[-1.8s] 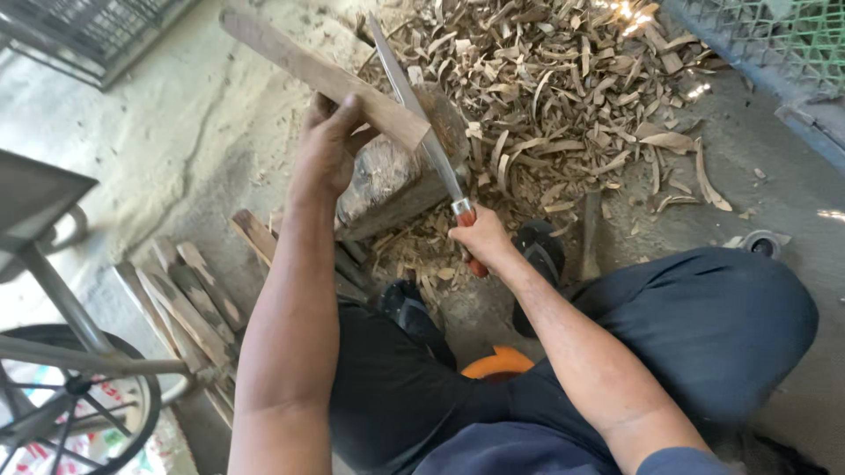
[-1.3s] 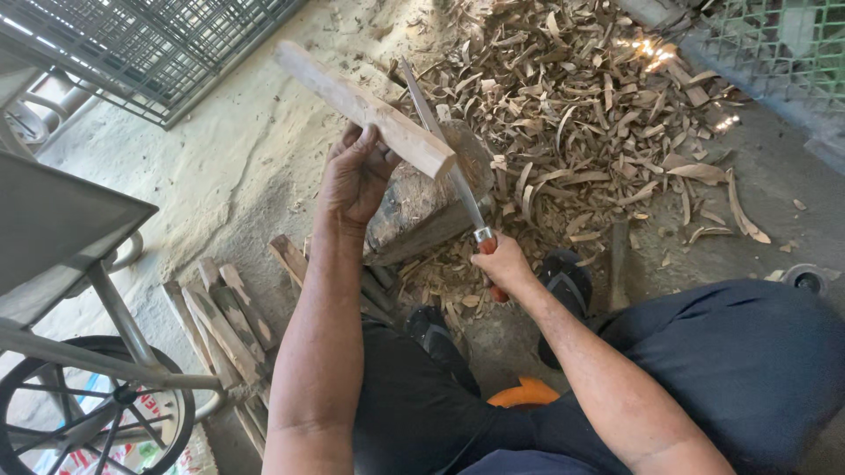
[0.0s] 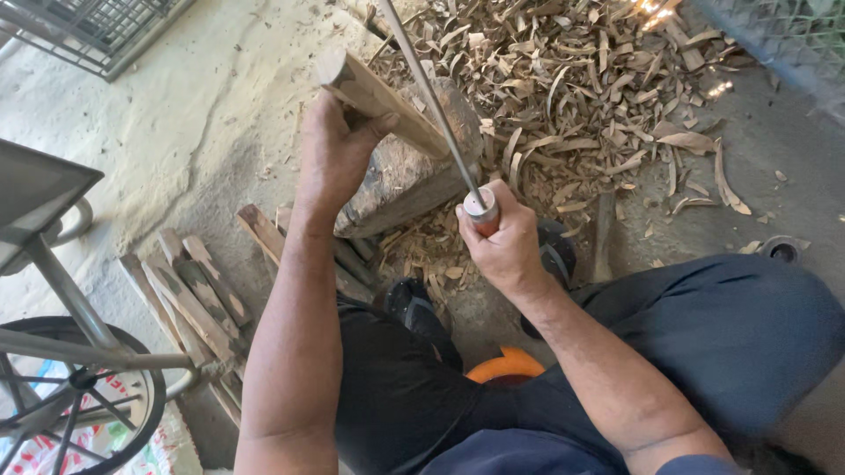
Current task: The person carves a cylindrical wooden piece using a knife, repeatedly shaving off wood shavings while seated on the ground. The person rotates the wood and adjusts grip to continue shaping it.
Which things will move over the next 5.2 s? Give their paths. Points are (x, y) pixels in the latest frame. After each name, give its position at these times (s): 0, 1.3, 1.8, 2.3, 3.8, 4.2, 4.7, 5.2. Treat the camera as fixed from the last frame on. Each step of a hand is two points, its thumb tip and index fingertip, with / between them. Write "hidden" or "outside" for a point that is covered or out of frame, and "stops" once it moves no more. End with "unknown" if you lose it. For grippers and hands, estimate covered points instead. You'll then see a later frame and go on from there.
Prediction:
cylindrical wooden piece: (387, 108) (396, 114) (388, 116) (383, 116) (376, 110) (376, 112) (368, 81) (375, 79)
long knife with red-brown handle: (436, 108) (460, 116) (440, 126) (439, 130) (446, 136) (452, 136) (452, 128) (444, 107)
left hand: (390, 121)/(372, 98) (397, 123)/(373, 96) (393, 122)/(370, 100) (389, 121)/(371, 97) (381, 119)/(356, 84) (378, 118)/(362, 88) (397, 112)/(382, 71) (375, 96)/(382, 60)
right hand: (457, 210)/(469, 203) (474, 216)/(483, 211) (469, 220)/(486, 198) (469, 227)/(474, 216) (473, 225)/(476, 204) (481, 223)/(482, 210) (473, 225)/(482, 219) (470, 223)/(478, 218)

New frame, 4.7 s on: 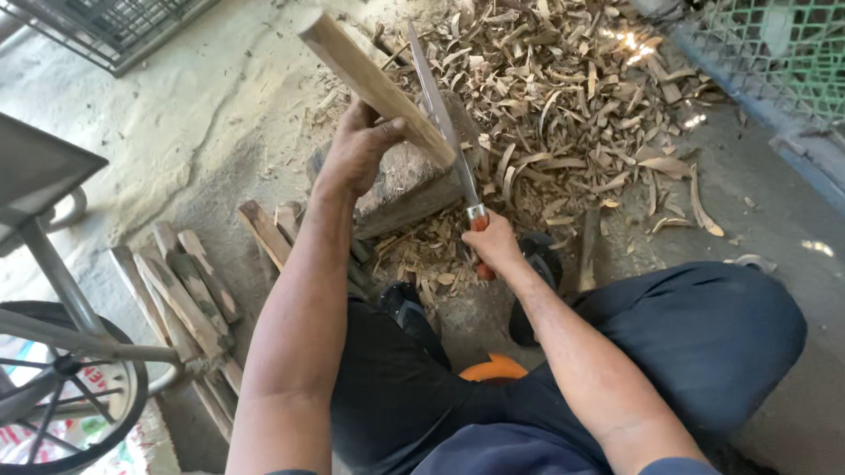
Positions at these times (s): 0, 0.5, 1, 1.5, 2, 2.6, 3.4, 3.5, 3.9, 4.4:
cylindrical wooden piece: (379, 92) (389, 89) (367, 79) (370, 86) (379, 82) (376, 77) (375, 171) (368, 160) (360, 111) (385, 89)
long knife with red-brown handle: (450, 142) (445, 123) (446, 125) (442, 134) (445, 125) (448, 141) (443, 146) (443, 141) (420, 51) (387, 43)
left hand: (405, 121)/(392, 85) (388, 103)/(396, 73) (398, 103)/(369, 65) (398, 111)/(360, 69) (404, 108)/(373, 70) (415, 117)/(388, 78) (327, 171)/(354, 168) (297, 173)/(320, 162) (338, 118)/(315, 88) (371, 101)/(341, 52)
right hand: (465, 234)/(475, 228) (463, 232)/(470, 228) (463, 222)/(473, 212) (465, 217)/(472, 205) (468, 226)/(475, 206) (459, 231)/(468, 220) (450, 219)/(456, 210) (452, 219)/(460, 212) (454, 185)/(472, 179) (459, 193)/(474, 184)

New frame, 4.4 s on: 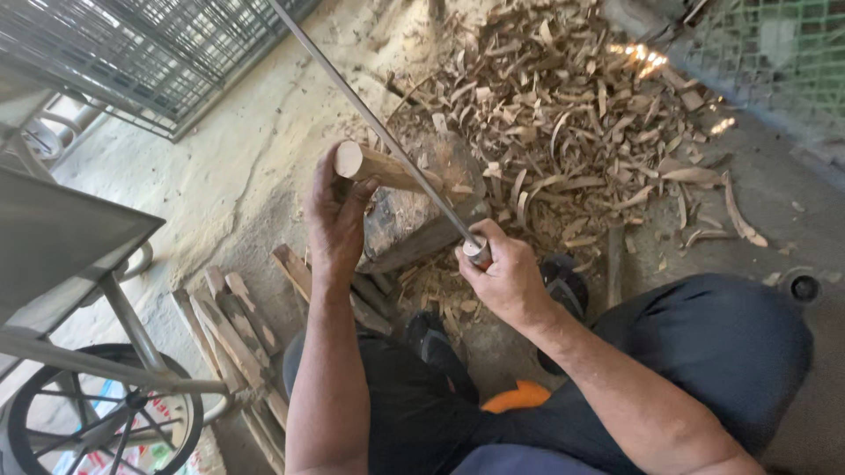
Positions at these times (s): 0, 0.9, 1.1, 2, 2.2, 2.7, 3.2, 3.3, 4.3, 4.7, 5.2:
cylindrical wooden piece: (385, 170) (390, 168) (392, 163) (392, 156) (399, 157) (404, 157) (396, 158) (398, 157) (403, 151) (402, 149) (399, 143)
long knife with red-brown handle: (383, 135) (400, 145) (402, 140) (400, 115) (405, 140) (401, 136) (414, 137) (412, 136) (419, 130) (440, 142) (415, 112)
left hand: (374, 183)/(346, 145) (367, 183)/(345, 143) (376, 178)/(349, 139) (378, 169)/(350, 133) (381, 169)/(350, 131) (392, 171)/(362, 131) (384, 172)/(357, 131) (381, 169)/(357, 126) (395, 162)/(369, 120) (393, 161)/(370, 121) (398, 152)/(365, 120)
right hand: (459, 255)/(472, 245) (458, 242)/(468, 240) (462, 239)/(472, 232) (462, 235)/(477, 226) (460, 226)/(474, 219) (464, 233)/(479, 224) (469, 229)/(484, 222) (468, 233)/(477, 217) (480, 231)/(489, 207) (493, 227)/(501, 220) (474, 224)/(488, 215)

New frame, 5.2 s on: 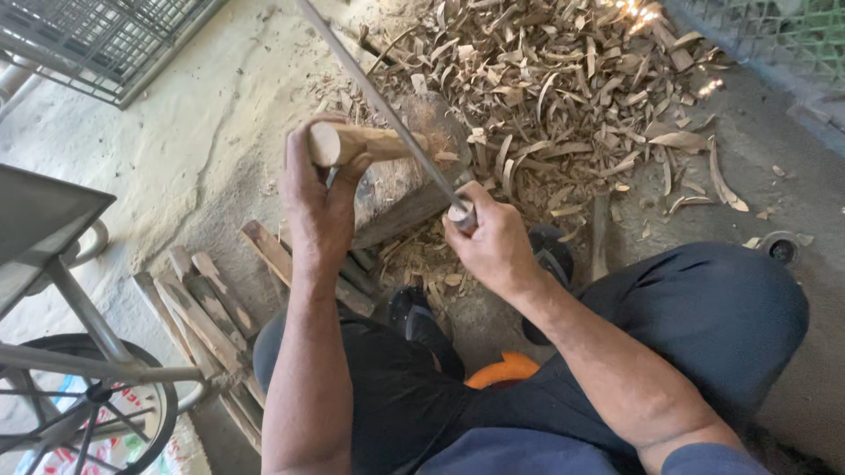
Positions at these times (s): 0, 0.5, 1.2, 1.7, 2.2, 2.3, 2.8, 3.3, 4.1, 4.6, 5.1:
long knife with red-brown handle: (383, 108) (367, 120) (380, 120) (373, 108) (403, 102) (392, 111) (384, 113) (382, 117) (390, 109) (389, 108) (400, 95)
left hand: (367, 152)/(330, 121) (374, 159)/(337, 124) (381, 157)/(346, 124) (380, 157)/(338, 122) (367, 149)/(330, 117) (364, 152)/(324, 121) (379, 154)/(341, 123) (369, 154)/(333, 126) (365, 153)/(323, 119) (359, 156)/(325, 122) (351, 168)/(326, 121)
right hand: (444, 220)/(458, 212) (450, 227)/(461, 217) (453, 224)/(461, 214) (444, 226)/(458, 215) (452, 213)/(465, 210) (447, 212)/(460, 210) (454, 211)/(465, 203) (455, 215)/(467, 209) (461, 225)/(468, 214) (460, 223)/(471, 213) (458, 216)/(470, 207)

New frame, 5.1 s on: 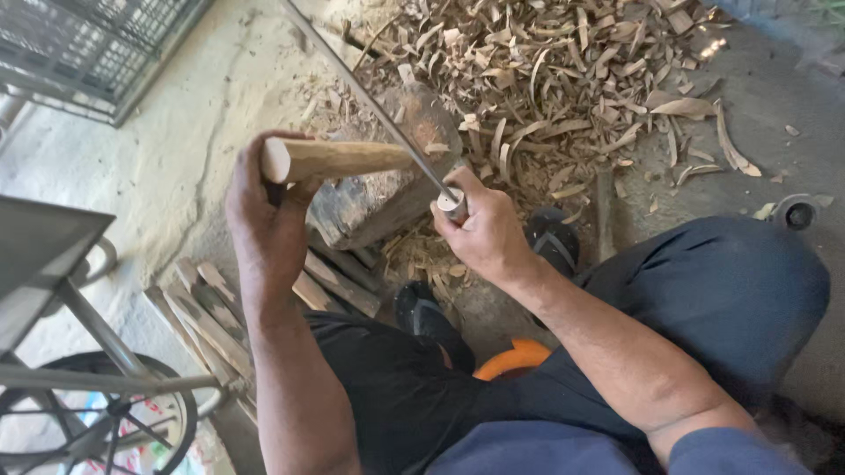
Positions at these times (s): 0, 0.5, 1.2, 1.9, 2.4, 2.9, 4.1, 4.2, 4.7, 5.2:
cylindrical wooden piece: (338, 158) (345, 161) (338, 165) (360, 164) (356, 159) (360, 160) (362, 162) (363, 157) (348, 164) (337, 166)
long knife with red-brown handle: (370, 102) (338, 118) (357, 106) (333, 127) (327, 109) (375, 118) (401, 156) (347, 121) (362, 130) (364, 119)
left hand: (324, 180)/(292, 139) (335, 179)/(305, 138) (324, 181)/(285, 138) (355, 175)/(313, 138) (357, 166)/(309, 133) (362, 168)/(317, 133) (361, 164)/(321, 130) (359, 166)/(317, 130) (344, 177)/(309, 145) (320, 179)/(281, 149)
right hand: (439, 215)/(450, 205) (437, 219)/(447, 211) (435, 220)/(445, 208) (430, 232)/(442, 224) (440, 231)/(447, 216) (448, 218)/(456, 206) (454, 217)/(463, 205) (452, 220)/(461, 207) (456, 224)/(465, 209) (437, 224)/(449, 210)

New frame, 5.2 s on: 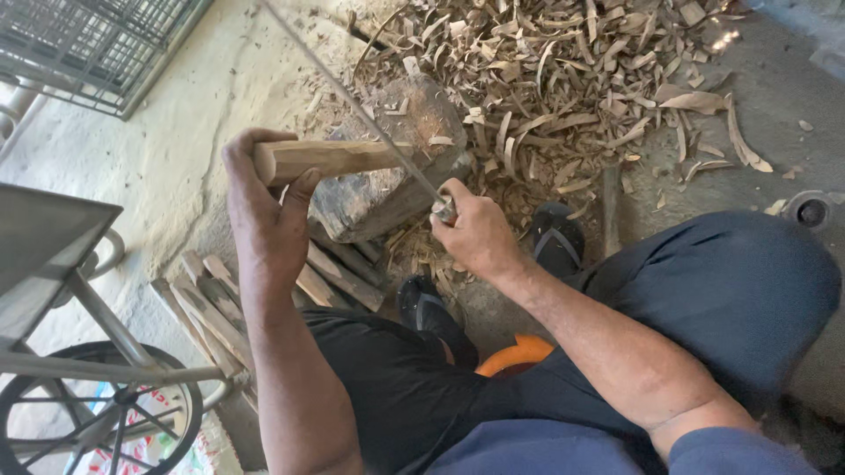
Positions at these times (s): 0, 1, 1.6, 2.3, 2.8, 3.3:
cylindrical wooden piece: (333, 158) (343, 156) (338, 158) (350, 160) (319, 134) (301, 61)
long knife with red-brown handle: (360, 112) (350, 129) (373, 132) (359, 129) (420, 144) (451, 84)
left hand: (316, 170)/(279, 141) (326, 169)/(284, 139) (322, 164)/(279, 135) (334, 167)/(292, 136) (320, 139)/(282, 114) (289, 67)/(278, 32)
right hand: (432, 216)/(444, 203) (440, 218)/(449, 201) (455, 214)/(459, 198) (451, 223)/(456, 205) (447, 221)/(456, 214) (456, 162)/(467, 157)

